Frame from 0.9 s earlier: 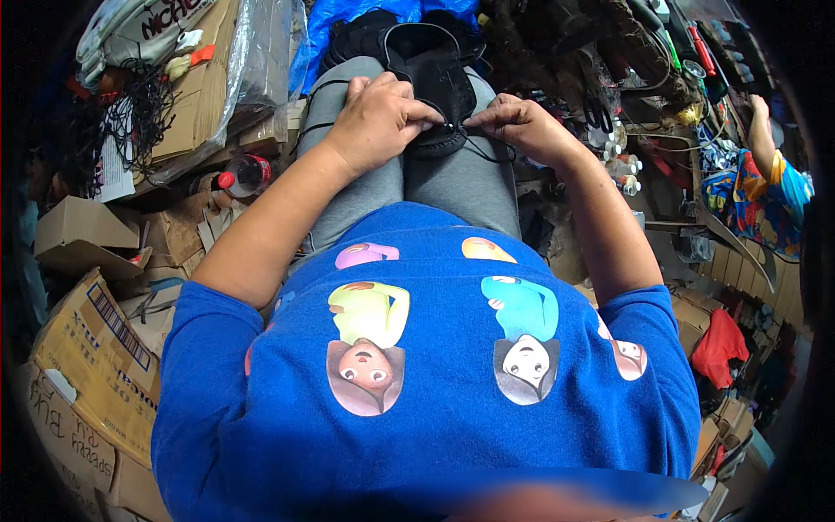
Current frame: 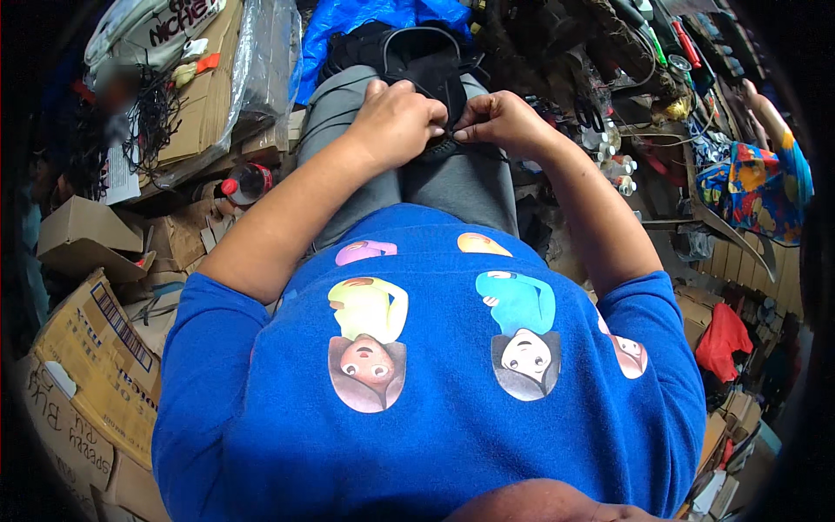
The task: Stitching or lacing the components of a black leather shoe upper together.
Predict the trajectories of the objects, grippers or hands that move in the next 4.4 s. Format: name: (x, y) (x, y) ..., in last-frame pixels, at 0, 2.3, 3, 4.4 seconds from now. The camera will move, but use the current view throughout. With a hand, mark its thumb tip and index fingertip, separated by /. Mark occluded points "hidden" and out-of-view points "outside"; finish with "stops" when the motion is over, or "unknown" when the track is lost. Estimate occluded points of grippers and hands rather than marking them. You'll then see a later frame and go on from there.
black stitching thread with needles: (457, 138) (411, 123) (459, 127) (454, 134)
left hand: (430, 132)/(432, 123) (50, 151)/(42, 144) (440, 126)/(445, 116) (397, 151)/(400, 135)
right hand: (463, 137)/(467, 134) (626, 229)/(628, 222) (477, 133)/(468, 124) (510, 130)/(500, 132)

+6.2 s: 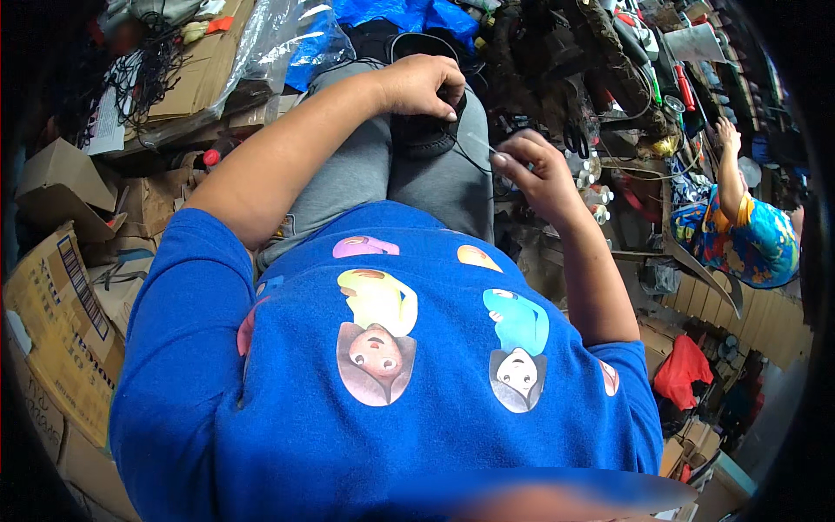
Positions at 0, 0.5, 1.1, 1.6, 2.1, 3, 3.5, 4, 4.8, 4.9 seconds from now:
black stitching thread with needles: (467, 153) (464, 144) (462, 142) (463, 142) (429, 118) (441, 128) (440, 130) (443, 131) (451, 132) (452, 135)
left hand: (449, 118)/(448, 103) (442, 115)/(452, 114) (442, 118)/(455, 117) (433, 125)/(459, 119) (346, 72)/(340, 65) (400, 124)/(420, 117) (400, 126)/(421, 122) (413, 132)/(428, 122) (410, 127)/(411, 121) (422, 124)/(423, 117)
right hand: (494, 160)/(497, 161) (489, 143)/(477, 131) (482, 134)/(472, 124) (477, 141)/(467, 129) (472, 143)/(460, 128) (487, 147)/(458, 131) (478, 137)/(457, 130) (468, 147)/(454, 129) (470, 137)/(469, 133) (476, 145)/(478, 140)

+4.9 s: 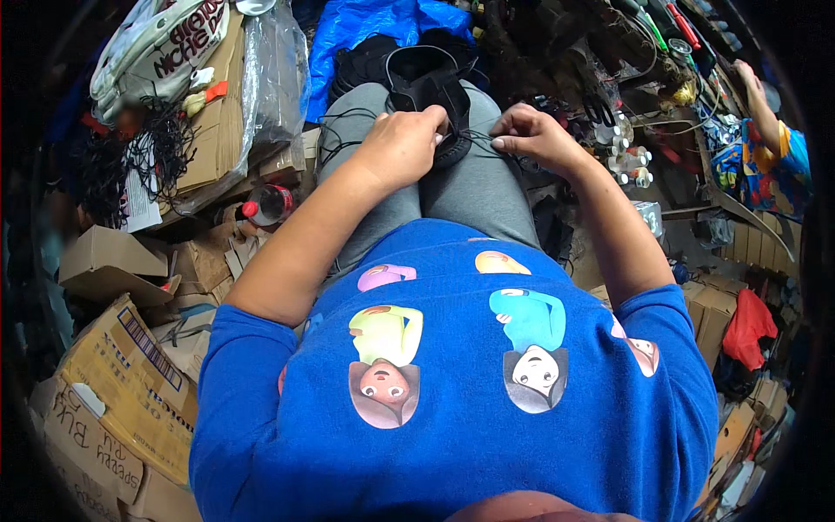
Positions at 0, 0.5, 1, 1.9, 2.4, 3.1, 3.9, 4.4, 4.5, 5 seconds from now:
black stitching thread with needles: (470, 138) (476, 140) (437, 134) (430, 134) (470, 125) (467, 136) (446, 137) (427, 124) (430, 120) (410, 110)
left hand: (437, 136)/(436, 128) (437, 140)/(444, 135) (322, 158)/(337, 145) (88, 199)/(78, 199) (455, 133)/(460, 116) (442, 139)/(465, 133) (374, 177)/(373, 161) (283, 62)/(286, 89) (276, 66)/(284, 87) (411, 82)/(379, 70)
right hand: (495, 142)/(497, 136) (507, 98)/(506, 92) (545, 134)/(541, 128) (648, 218)/(651, 213) (488, 120)/(482, 112) (488, 142)/(476, 138) (617, 123)/(600, 118) (586, 190)/(596, 195) (585, 196)/(588, 206) (467, 116)/(466, 84)

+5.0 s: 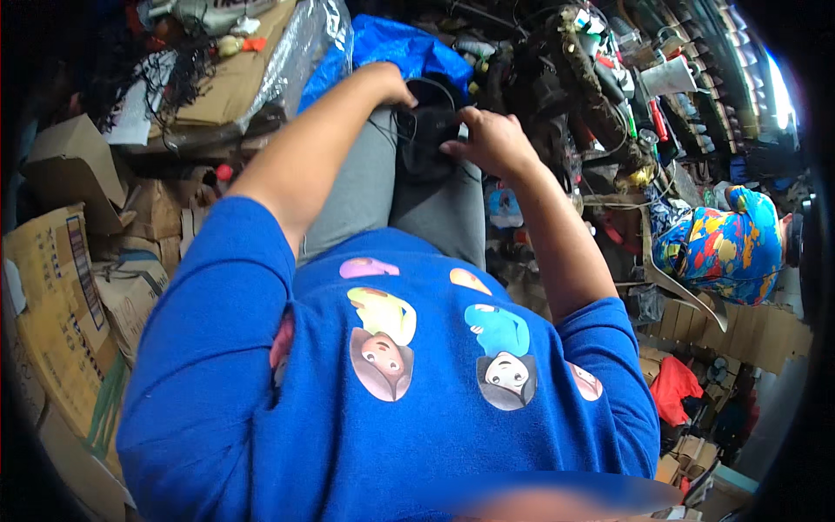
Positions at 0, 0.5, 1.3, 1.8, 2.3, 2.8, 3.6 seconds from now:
black leather shoe upper: (428, 130) (407, 117) (444, 125) (438, 142) (433, 115) (433, 134) (424, 133)
black stitching thread with needles: (404, 130) (364, 131) (364, 131) (364, 131) (367, 155) (371, 182) (456, 182)
left hand: (415, 106)/(389, 88) (364, 80)/(350, 67) (512, 263)/(520, 269) (586, 433)/(589, 418) (411, 245)/(407, 223) (347, 83)/(352, 73) (444, 152)/(452, 149)
right hand: (455, 148)/(462, 122) (422, 164)/(432, 165) (441, 168)/(451, 171) (446, 165)/(465, 169) (451, 171)/(468, 169) (468, 187)/(487, 189) (474, 178)/(467, 166)

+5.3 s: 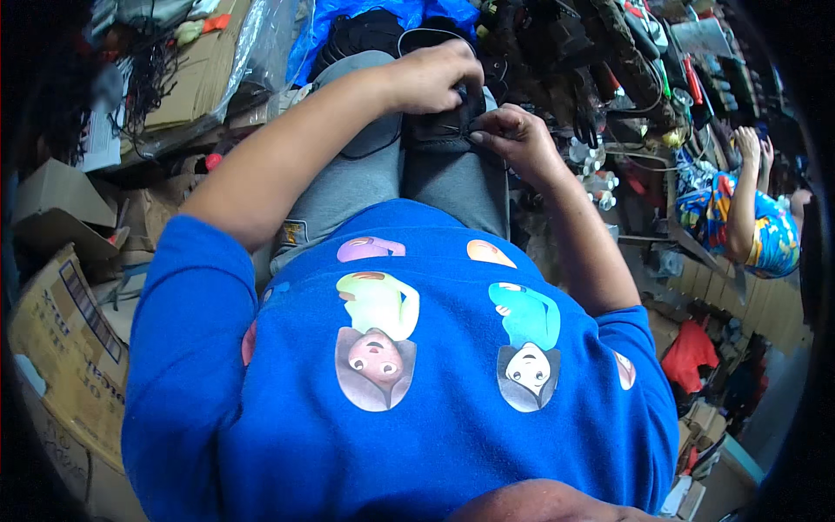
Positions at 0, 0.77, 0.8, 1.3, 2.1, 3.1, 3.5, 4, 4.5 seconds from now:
black stitching thread with needles: (457, 132) (454, 131) (454, 131) (462, 143) (456, 131) (466, 146) (468, 137) (468, 134) (479, 144)
left hand: (445, 113)/(474, 105) (418, 126)/(433, 120) (423, 127)/(439, 121) (420, 127)/(436, 126) (429, 122)/(439, 119) (447, 129)/(447, 119) (436, 127)/(436, 122) (426, 123)/(429, 119) (441, 131)/(446, 125)
right hand: (477, 138)/(477, 129) (495, 153)/(472, 135) (497, 150)/(474, 134) (486, 140)/(469, 134) (481, 147)/(463, 127) (468, 137)/(470, 131) (483, 135)/(487, 136) (486, 142)/(489, 141) (522, 104)/(523, 100)

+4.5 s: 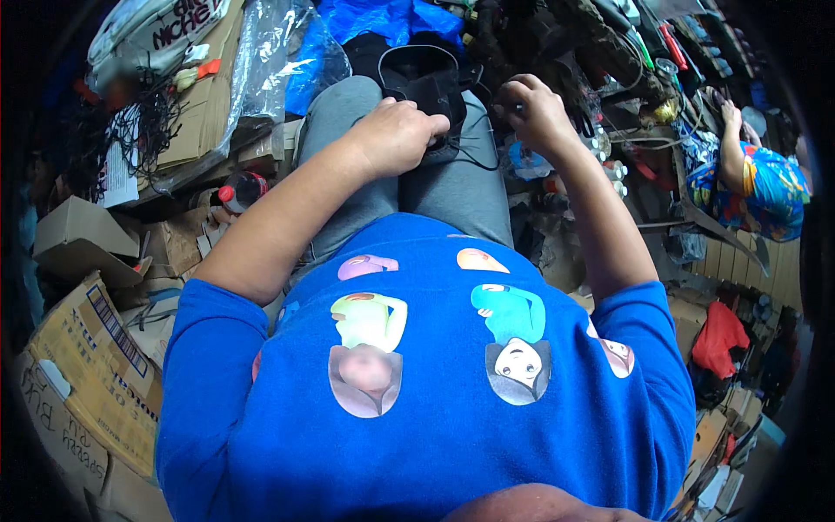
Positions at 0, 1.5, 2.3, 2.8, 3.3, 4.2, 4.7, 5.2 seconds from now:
black stitching thread with needles: (467, 149) (432, 133) (452, 137) (449, 142) (452, 142) (409, 108) (455, 132) (468, 145)
right hand: (503, 103)/(504, 98) (612, 219)/(613, 212) (472, 145)/(465, 134) (475, 143)/(462, 144) (477, 143)/(475, 140) (570, 205)/(563, 205) (460, 143)/(470, 132) (504, 157)/(501, 146)

